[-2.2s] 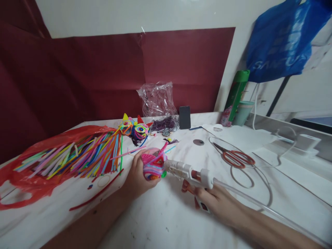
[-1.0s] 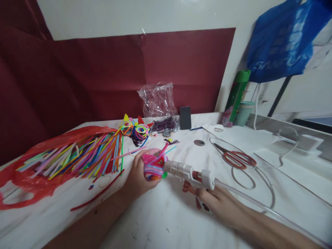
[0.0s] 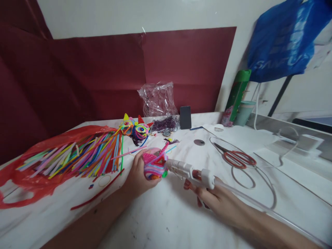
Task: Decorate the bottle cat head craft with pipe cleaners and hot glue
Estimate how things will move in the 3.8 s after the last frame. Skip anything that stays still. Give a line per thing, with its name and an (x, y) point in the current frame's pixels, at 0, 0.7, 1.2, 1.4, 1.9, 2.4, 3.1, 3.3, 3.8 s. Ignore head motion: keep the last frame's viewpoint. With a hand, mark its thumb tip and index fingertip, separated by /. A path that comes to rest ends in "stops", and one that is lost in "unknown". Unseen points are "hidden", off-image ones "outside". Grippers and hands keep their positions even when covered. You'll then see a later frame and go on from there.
white hot glue gun: (192, 175) (192, 176) (192, 175) (193, 175) (193, 175) (193, 175) (206, 155) (208, 147) (190, 155)
left hand: (158, 176)/(150, 152) (158, 175)/(151, 153) (158, 176)/(151, 153) (158, 176)/(150, 153) (158, 176)/(151, 153) (158, 175)/(150, 154) (157, 173)/(148, 152) (154, 169)/(145, 152) (152, 168)/(143, 151)
right hand: (195, 188)/(191, 192) (196, 188)/(192, 193) (194, 188)/(191, 193) (194, 188)/(191, 193) (194, 187)/(189, 192) (195, 188)/(191, 193) (204, 165)/(197, 171) (208, 156)/(206, 157) (198, 160)/(197, 159)

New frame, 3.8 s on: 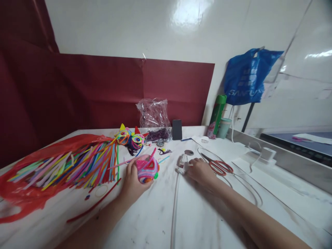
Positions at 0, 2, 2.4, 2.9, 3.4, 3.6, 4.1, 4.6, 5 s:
pink pipe-cleaner cat head: (147, 169) (147, 170) (147, 170) (154, 179) (154, 179) (151, 176) (151, 179) stops
right hand: (189, 169)/(188, 168) (169, 160)/(168, 164) (165, 165)/(165, 163) (157, 173)/(158, 162) (160, 169)/(158, 167) (166, 162)/(165, 164) (154, 191)/(155, 167) (153, 193)/(155, 167) (153, 190)/(155, 169)

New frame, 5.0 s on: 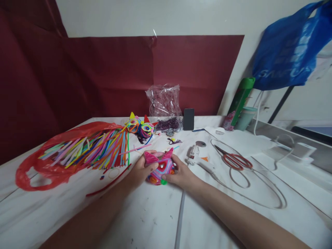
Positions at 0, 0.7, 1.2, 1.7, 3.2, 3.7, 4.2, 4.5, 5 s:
pink pipe-cleaner cat head: (159, 168) (159, 169) (157, 168) (156, 163) (156, 156) (157, 156) (158, 156) stops
left hand: (157, 163)/(156, 153) (156, 166)/(155, 155) (151, 163)/(153, 152) (146, 153)/(149, 150) (141, 150)/(143, 151) (156, 164)/(149, 148) (156, 163)/(150, 149) (154, 157)/(151, 148) (155, 159)/(152, 149)
right hand: (161, 178)/(163, 157) (160, 179)/(162, 158) (161, 173)/(163, 154) (160, 177)/(164, 151) (171, 158)/(171, 155) (166, 167)/(164, 152) (169, 161)/(169, 157) stops

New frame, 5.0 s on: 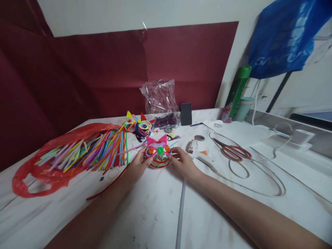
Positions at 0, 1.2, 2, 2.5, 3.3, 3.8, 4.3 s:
pink pipe-cleaner cat head: (158, 153) (158, 161) (157, 163) (159, 159) (157, 153) stops
left hand: (153, 157)/(150, 147) (157, 159)/(155, 149) (150, 153)/(152, 148) (152, 157)/(150, 145) (149, 155)/(144, 145) (140, 150)/(139, 148) (154, 161)/(149, 150)
right hand: (168, 156)/(169, 153) (168, 155)/(166, 153) (162, 165)/(164, 152) (164, 158)/(165, 153) (168, 153)/(169, 148) (178, 143)/(181, 154) (166, 156)/(166, 151)

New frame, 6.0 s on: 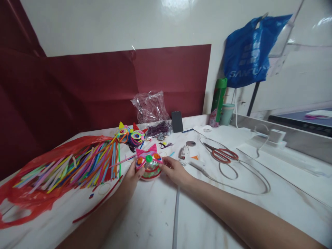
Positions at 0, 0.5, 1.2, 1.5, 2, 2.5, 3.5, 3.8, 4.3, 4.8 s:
white hot glue gun: (189, 157) (189, 157) (191, 153) (188, 153) (177, 168) stops
right hand: (159, 165)/(158, 163) (161, 162)/(160, 158) (195, 160)/(192, 158) (189, 162)/(183, 159) (182, 179)/(181, 182) (181, 179)/(180, 182) (180, 179)/(179, 182) (180, 178)/(179, 182) (182, 178)/(180, 182) (181, 181)/(179, 185)

